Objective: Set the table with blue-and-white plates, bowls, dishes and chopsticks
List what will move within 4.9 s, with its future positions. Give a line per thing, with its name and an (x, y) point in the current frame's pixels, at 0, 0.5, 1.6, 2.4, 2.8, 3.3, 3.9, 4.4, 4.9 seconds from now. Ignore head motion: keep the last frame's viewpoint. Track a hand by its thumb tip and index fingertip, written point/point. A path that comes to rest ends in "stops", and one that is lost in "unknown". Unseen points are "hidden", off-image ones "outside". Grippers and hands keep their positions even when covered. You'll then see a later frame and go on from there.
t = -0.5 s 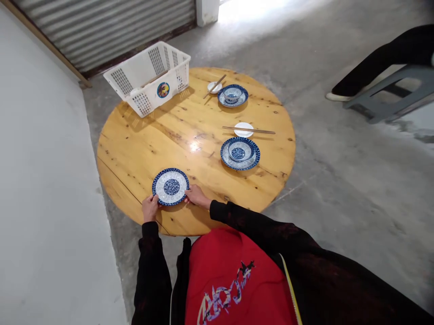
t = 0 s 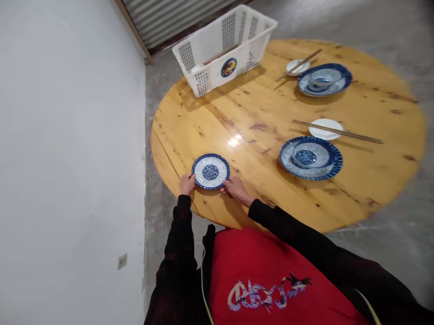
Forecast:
right hand: (223, 183)/(223, 184) (222, 183)/(223, 184) (249, 204)/(250, 206) outside outside outside outside outside outside

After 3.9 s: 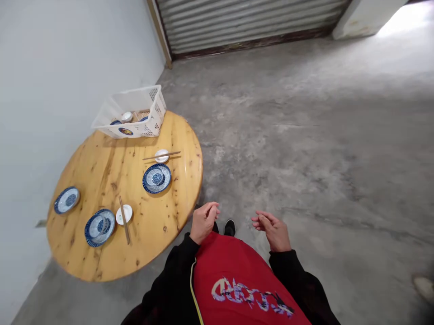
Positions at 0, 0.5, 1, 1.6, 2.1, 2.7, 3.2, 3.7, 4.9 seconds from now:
small blue-and-white bowl: (116, 122) (116, 122) (116, 122) (116, 122) (116, 122) (117, 132) (127, 125) (143, 113) outside
left hand: (213, 208)/(219, 208) (224, 169)/(230, 169) (200, 131)/(204, 130) (123, 117)/(126, 121) (123, 127)/(122, 129) (121, 133)/(121, 135) unknown
right hand: (254, 214)/(254, 214) (252, 171)/(251, 176) (225, 126)/(227, 133) (165, 83)/(168, 89) (125, 111)/(126, 115) (120, 128)/(122, 131) unknown

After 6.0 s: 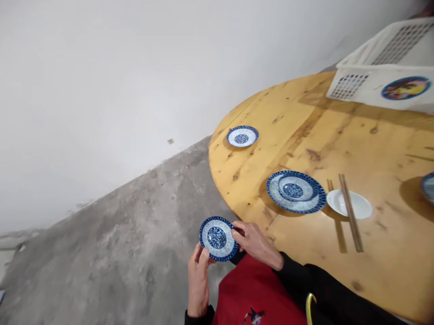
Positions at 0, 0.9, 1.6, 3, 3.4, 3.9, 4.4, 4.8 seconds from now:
small blue-and-white bowl: (219, 238) (185, 167) (222, 133) (244, 128) (243, 128) (244, 128) stops
left hand: (208, 245)/(211, 239) (180, 166)/(187, 169) (217, 131)/(222, 136) (246, 123)/(242, 129) (246, 123)/(242, 128) (245, 124)/(242, 128) (245, 119)/(245, 124) (225, 126)/(224, 131)
right hand: (230, 230)/(234, 238) (192, 172)/(193, 177) (226, 140)/(224, 145) (244, 140)/(243, 139) (244, 138)/(241, 138) (244, 138)/(243, 138) (244, 134)/(244, 139) (221, 137)/(223, 147)

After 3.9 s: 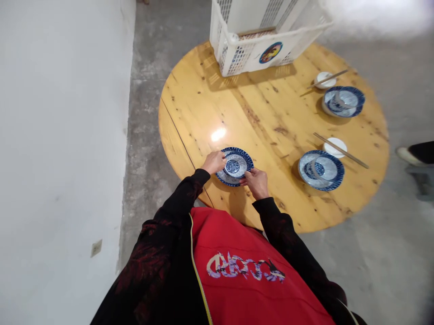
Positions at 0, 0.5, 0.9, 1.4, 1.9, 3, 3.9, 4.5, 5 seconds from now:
small blue-and-white bowl: (235, 165) (235, 164) (244, 164) stops
left hand: (224, 159)/(224, 165) (222, 156)/(222, 159) (215, 185)/(219, 189) (252, 219)/(254, 222) (338, 271)/(337, 273) outside outside outside outside
right hand: (245, 174)/(247, 175) (247, 172)/(247, 175) (250, 206)/(248, 207) (262, 227)/(256, 223) (356, 292)/(334, 276) outside outside unknown

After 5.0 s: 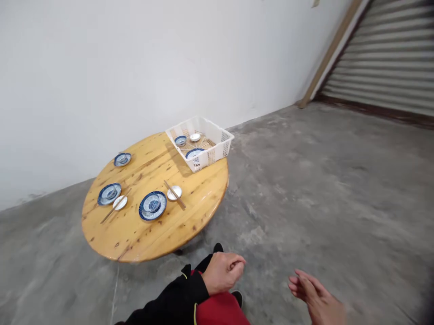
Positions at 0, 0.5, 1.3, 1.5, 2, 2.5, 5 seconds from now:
pair of wooden chopsticks: hidden hidden (216, 147) (218, 148) (218, 150) hidden (221, 131)
left hand: (239, 265)/(248, 269) (224, 194)/(229, 195) (195, 179)/(196, 180) (196, 175)/(197, 176) (197, 174)/(197, 171) (198, 175)/(198, 173) (192, 138)/(192, 140)
right hand: (298, 273)/(296, 274) (260, 155)/(263, 160) (215, 145)/(218, 145) (215, 150)/(217, 150) (214, 152)/(217, 151) unknown

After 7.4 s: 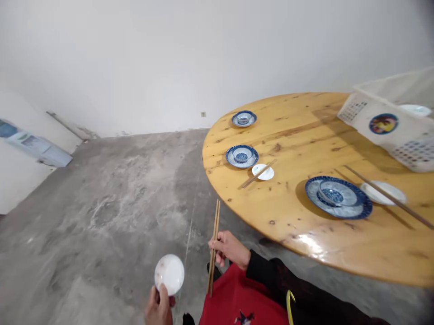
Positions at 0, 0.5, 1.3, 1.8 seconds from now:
small white dish: (170, 274) (163, 201) (177, 137) (196, 121)
pair of wooden chopsticks: (214, 247) (188, 197) (192, 143) (196, 131)
left hand: (165, 286)/(168, 294) (158, 201)/(160, 208) (173, 135)/(171, 140) (193, 119)/(190, 122)
right hand: (206, 244)/(213, 248) (183, 192)/(187, 197) (190, 138)/(192, 145) (195, 127)/(195, 132)

